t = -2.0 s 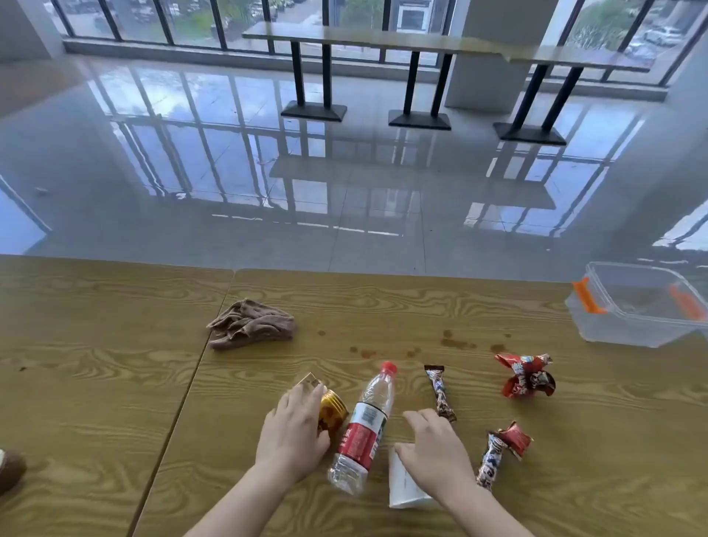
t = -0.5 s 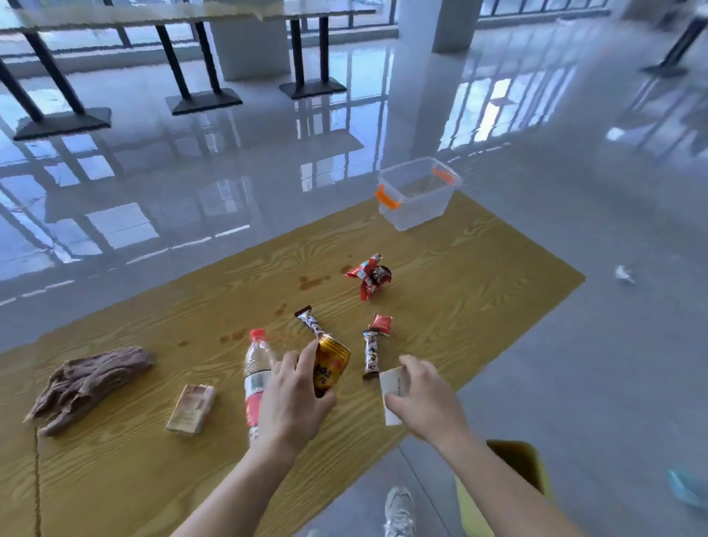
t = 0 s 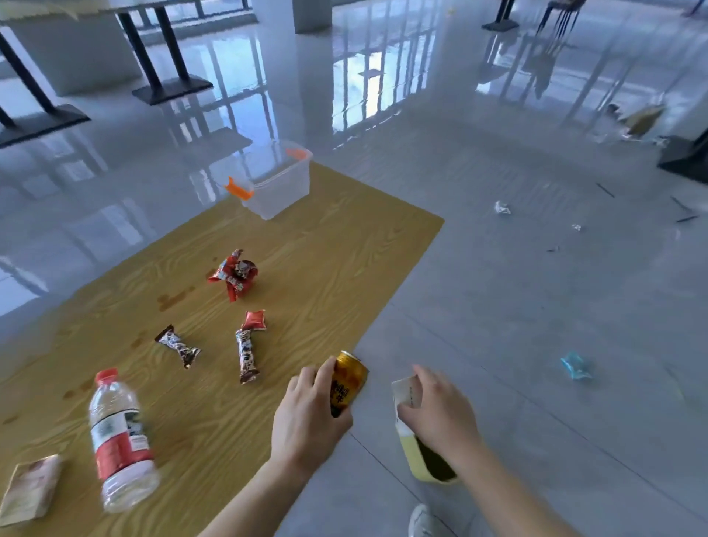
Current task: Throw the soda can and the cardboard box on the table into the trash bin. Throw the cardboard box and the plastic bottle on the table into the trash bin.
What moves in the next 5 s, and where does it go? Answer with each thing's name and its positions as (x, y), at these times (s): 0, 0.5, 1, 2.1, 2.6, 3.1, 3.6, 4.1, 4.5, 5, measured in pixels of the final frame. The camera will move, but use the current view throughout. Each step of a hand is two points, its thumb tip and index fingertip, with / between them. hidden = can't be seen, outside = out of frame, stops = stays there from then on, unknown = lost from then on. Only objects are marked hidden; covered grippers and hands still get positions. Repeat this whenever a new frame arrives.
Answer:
gold soda can: (346, 382) (433, 401) (424, 425) stops
white paper cup: (407, 401) (491, 422) (457, 435) (442, 439) stops
small cardboard box: (30, 489) (30, 489) (30, 489) (30, 489) (30, 489) (30, 489) (30, 489) (30, 489) (30, 489) (40, 474)
left hand: (349, 406)/(332, 351) (461, 413)/(442, 374) (438, 427)/(426, 399) (433, 414)/(433, 399) (449, 389)/(444, 370) (419, 369)/(406, 338) (266, 392)/(241, 359) (16, 497)/outside (24, 490)/outside (29, 496)/(27, 464)
right hand: (402, 402)/(412, 370) (484, 418)/(492, 391) (453, 431)/(463, 416) (455, 426)/(458, 415) (468, 399)/(472, 379) (440, 364)/(442, 331) (308, 361)/(304, 328) (120, 421)/(126, 382) (70, 444)/(98, 392) (94, 443)/(104, 379)

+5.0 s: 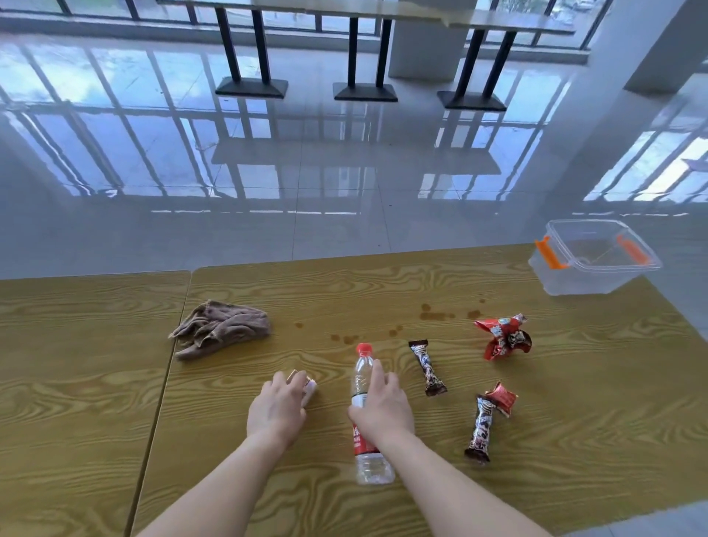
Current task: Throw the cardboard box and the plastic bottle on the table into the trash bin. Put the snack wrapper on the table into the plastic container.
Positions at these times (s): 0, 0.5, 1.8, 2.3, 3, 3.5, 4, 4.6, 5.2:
small cardboard box: (302, 386) (332, 374) outside outside outside outside outside outside hidden
plastic bottle with red label: (368, 415) (399, 422) outside outside outside outside outside outside hidden
left hand: (298, 405)/(305, 377) (326, 399)/(336, 369) outside outside outside outside outside outside (566, 523)/(556, 462)
right hand: (350, 404)/(378, 358) (385, 414)/(413, 364) outside outside outside outside outside outside (633, 514)/(636, 475)

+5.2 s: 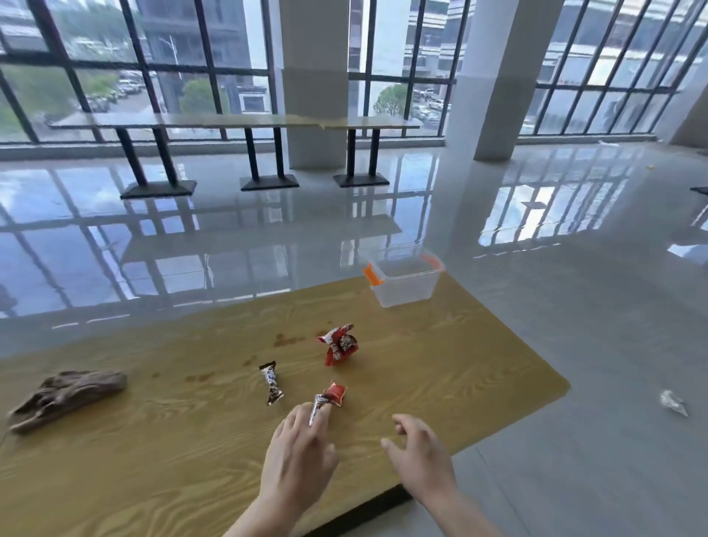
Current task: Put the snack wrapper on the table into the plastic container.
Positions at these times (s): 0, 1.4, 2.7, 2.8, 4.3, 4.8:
clear plastic container with orange latches: (404, 276) (412, 274) (166, 403) (163, 408) (144, 416) (144, 416)
left hand: (330, 453)/(327, 411) (258, 421)/(238, 411) (136, 435)/(107, 442) (126, 442)/(100, 447) (277, 389)/(276, 381) (270, 384)/(266, 371)
right hand: (384, 435)/(393, 409) (378, 282)/(390, 282) (188, 449)/(185, 448) (174, 461)/(166, 455) (334, 398)/(318, 378) (334, 392)/(324, 379)

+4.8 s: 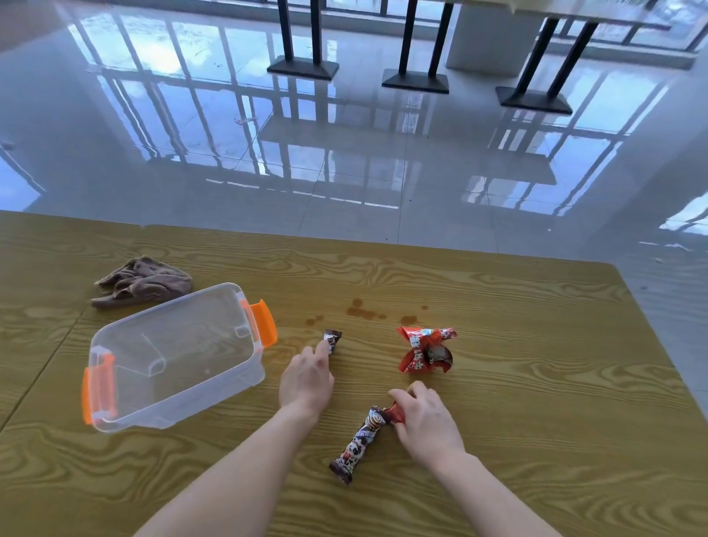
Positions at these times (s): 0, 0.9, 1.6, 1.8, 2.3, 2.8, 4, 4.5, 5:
brown and white snack bar wrapper: (330, 343) (262, 314) (187, 337) (194, 341) (196, 355) (197, 369) stops
brown and white snack bar wrapper: (358, 444) (358, 444) (358, 444) (358, 444) (358, 444) (358, 444) (356, 390) (313, 344) (112, 330)
small red snack packet: (394, 413) (329, 325) (214, 341) (215, 344) (231, 342) stops
crumpled red snack wrapper bunch: (427, 349) (427, 349) (427, 349) (427, 349) (427, 349) (427, 349) (410, 354) (376, 326) (195, 326)
left hand: (323, 368)/(325, 348) (240, 352)/(246, 319) (142, 371)/(160, 348) (151, 366)/(164, 349) (179, 362)/(186, 340) (309, 396)/(316, 370) (345, 403)/(352, 382) (316, 356)/(320, 325) (154, 344)/(152, 306)
right hand: (397, 415)/(390, 389) (319, 335)/(318, 310) (197, 338)/(193, 333) (205, 341)/(196, 336) (230, 321)/(217, 306) (379, 337)/(372, 318) (422, 356)/(401, 332) (386, 333)/(373, 301) (234, 333)/(219, 292)

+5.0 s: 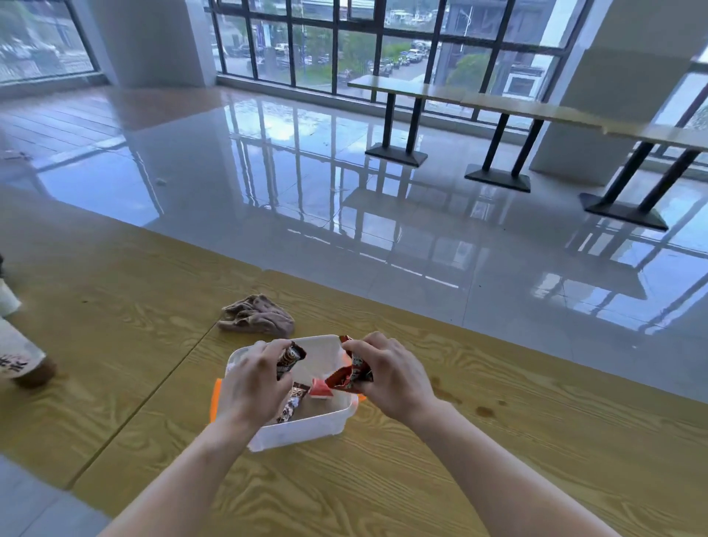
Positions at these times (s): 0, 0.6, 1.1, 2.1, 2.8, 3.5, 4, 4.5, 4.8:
clear plastic container with orange latches: (291, 393) (291, 393) (291, 393) (315, 380) (439, 391) (598, 406) (621, 392) stops
brown and white snack bar wrapper: (289, 358) (284, 374) (540, 418) stops
crumpled red snack wrapper bunch: (351, 371) (320, 391) (607, 420) stops
left hand: (285, 373)/(290, 342) (282, 379)/(283, 365) (252, 397)/(261, 376) (256, 377)/(256, 346) (382, 354)/(395, 339) (548, 370)/(563, 358) (581, 364)/(581, 350) (587, 372)/(585, 346) (594, 371)/(586, 340)
right hand: (348, 382)/(343, 343) (305, 389)/(296, 357) (323, 376)/(314, 352) (371, 362)/(372, 364) (520, 396)/(515, 407) (693, 415)/(685, 411) outside/(703, 394) (704, 401)/(699, 386) (699, 406)/(700, 387)

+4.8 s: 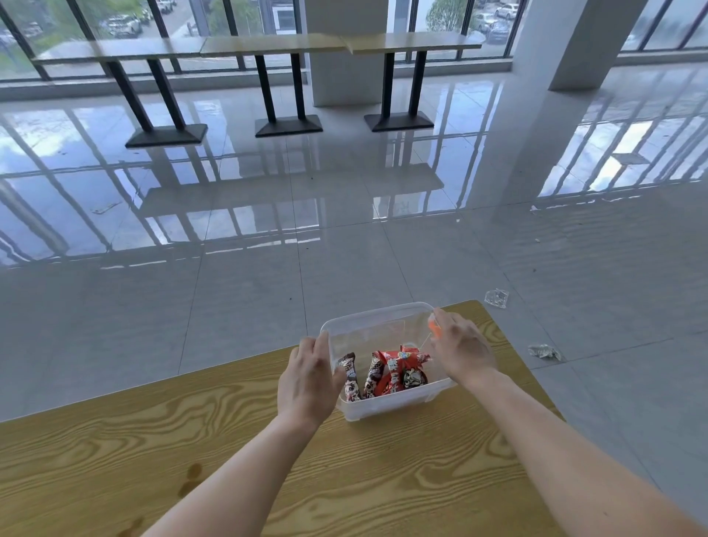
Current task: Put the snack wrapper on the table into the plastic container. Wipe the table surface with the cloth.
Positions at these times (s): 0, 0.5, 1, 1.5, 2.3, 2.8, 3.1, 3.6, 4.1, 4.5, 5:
brown cloth: outside outside outside outside outside outside outside outside (224, 520) (279, 516) (302, 476)
left hand: (341, 364)/(325, 330) (301, 384)/(278, 341) (104, 521)/(64, 469) outside outside outside outside outside outside outside outside
right hand: (439, 337)/(437, 316) (386, 354)/(393, 322) (223, 448)/(230, 394) outside outside outside outside outside outside/(223, 521) outside/(283, 513) (295, 517)/(306, 472)

